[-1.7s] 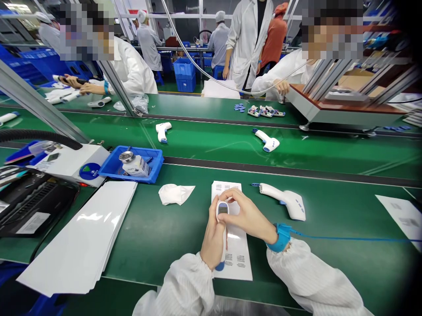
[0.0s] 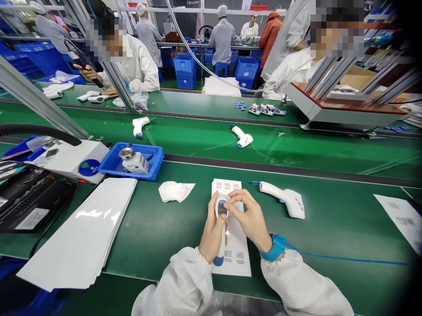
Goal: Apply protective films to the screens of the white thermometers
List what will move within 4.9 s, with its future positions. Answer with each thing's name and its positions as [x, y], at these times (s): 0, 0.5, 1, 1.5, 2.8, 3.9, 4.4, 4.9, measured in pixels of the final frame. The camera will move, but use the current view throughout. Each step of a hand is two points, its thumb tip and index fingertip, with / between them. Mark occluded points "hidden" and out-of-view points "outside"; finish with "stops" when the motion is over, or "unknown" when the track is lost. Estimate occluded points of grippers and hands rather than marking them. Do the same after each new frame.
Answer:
white and blue infrared thermometer: [222, 226] [222, 228] [223, 227] [220, 225] [176, 138] stops
white and blue infrared thermometer: [242, 137] [242, 137] [242, 137] [242, 137] [191, 132] [214, 214] outside outside
left hand: [223, 211]/[215, 194] [224, 212]/[217, 193] [224, 213]/[217, 194] [219, 212]/[210, 193] [193, 187]/[195, 181] [221, 211]/[214, 185] [3, 294]/outside outside
right hand: [227, 204]/[229, 205] [222, 207]/[223, 200] [224, 203]/[225, 199] [229, 190]/[229, 195] [199, 139]/[203, 124] [224, 201]/[214, 179] [229, 222]/[225, 212] unknown

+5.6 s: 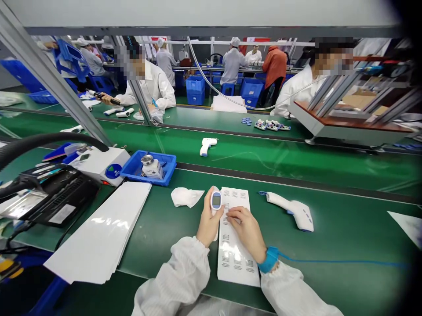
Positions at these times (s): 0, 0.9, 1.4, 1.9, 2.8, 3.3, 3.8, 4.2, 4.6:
white and blue infrared thermometer: [216, 209] [220, 204] [231, 218] [241, 230] stops
left hand: [222, 205]/[213, 187] [225, 204]/[216, 187] [235, 215]/[224, 194] [241, 231]/[233, 205] [240, 233]/[233, 205] unknown
right hand: [231, 215]/[226, 217] [228, 214]/[226, 216] [240, 239]/[241, 241] [243, 215]/[243, 218] [242, 213]/[241, 216] [242, 213]/[240, 215] [239, 215]/[237, 212] [238, 209]/[235, 211] [232, 229]/[231, 207]

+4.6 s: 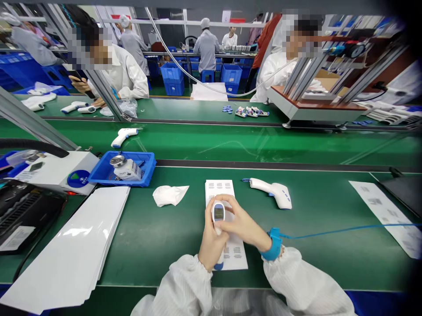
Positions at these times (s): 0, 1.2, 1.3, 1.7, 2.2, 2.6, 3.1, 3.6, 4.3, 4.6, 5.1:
white and blue infrared thermometer: [218, 226] [195, 133] stops
white and blue infrared thermometer: [274, 190] [272, 185] [272, 184] [217, 209] [208, 229] [206, 224] [205, 224] [205, 223] [205, 223] [205, 222] [218, 219]
left hand: [229, 227]/[211, 198] [204, 209]/[209, 201] [211, 208]/[216, 197] [230, 210]/[213, 180] [218, 216]/[203, 198] [211, 207]/[196, 196] [210, 208]/[195, 196] [209, 210]/[195, 197] [209, 211]/[195, 197] [209, 210]/[196, 196] [227, 216]/[215, 194]

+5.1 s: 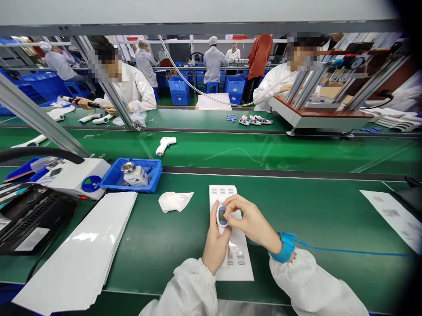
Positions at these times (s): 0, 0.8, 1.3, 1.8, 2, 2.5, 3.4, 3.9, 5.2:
white and blue infrared thermometer: [222, 226] [223, 228] [224, 226] [222, 227] [222, 227] [222, 226] [220, 223] [218, 224] [217, 173]
left hand: [231, 223]/[219, 201] [228, 229]/[219, 201] [229, 228]/[218, 202] [224, 220]/[217, 204] [223, 220]/[217, 204] [225, 220]/[218, 203] [219, 213]/[218, 201] [221, 212]/[219, 202] [208, 194]/[202, 183]
right hand: [228, 216]/[228, 219] [226, 209]/[225, 212] [227, 208]/[225, 211] [226, 207]/[224, 211] [226, 207]/[224, 211] [226, 208]/[224, 210] [228, 204]/[221, 206] [221, 214]/[224, 215] [214, 192]/[214, 187]

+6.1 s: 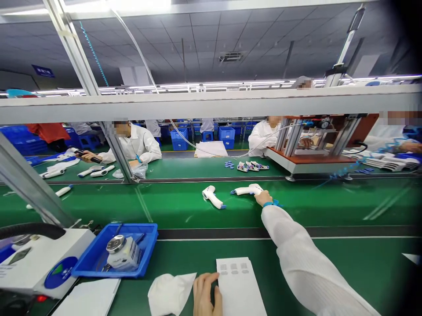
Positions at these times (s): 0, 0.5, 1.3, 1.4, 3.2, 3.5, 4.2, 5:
white and blue infrared thermometer: [249, 190] outside outside outside hidden hidden outside outside
left hand: [213, 284]/[220, 277] [240, 305]/[217, 254] outside/[225, 294] outside/[223, 289] unknown
right hand: [255, 191]/[258, 190] [237, 279]/[227, 263] [251, 273]/[249, 271] [249, 269]/[247, 266] [249, 274]/[250, 266] outside outside outside

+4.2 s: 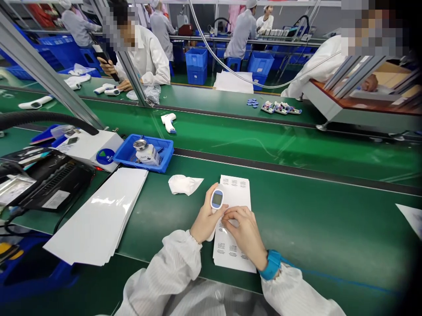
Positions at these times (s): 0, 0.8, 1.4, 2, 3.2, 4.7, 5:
white and blue infrared thermometer: [215, 208] [217, 207] [213, 210] [220, 203] [231, 223] stops
left hand: [226, 204]/[217, 184] [227, 204]/[220, 183] [223, 209]/[217, 186] [227, 206]/[223, 182] [238, 226]/[227, 195] [235, 226]/[225, 196] [238, 230]/[228, 195]
right hand: [225, 219]/[224, 223] [227, 221]/[222, 222] [226, 223]/[223, 219] [229, 248]/[227, 255] [237, 203]/[235, 205] [229, 213]/[228, 198] [235, 207]/[232, 202]

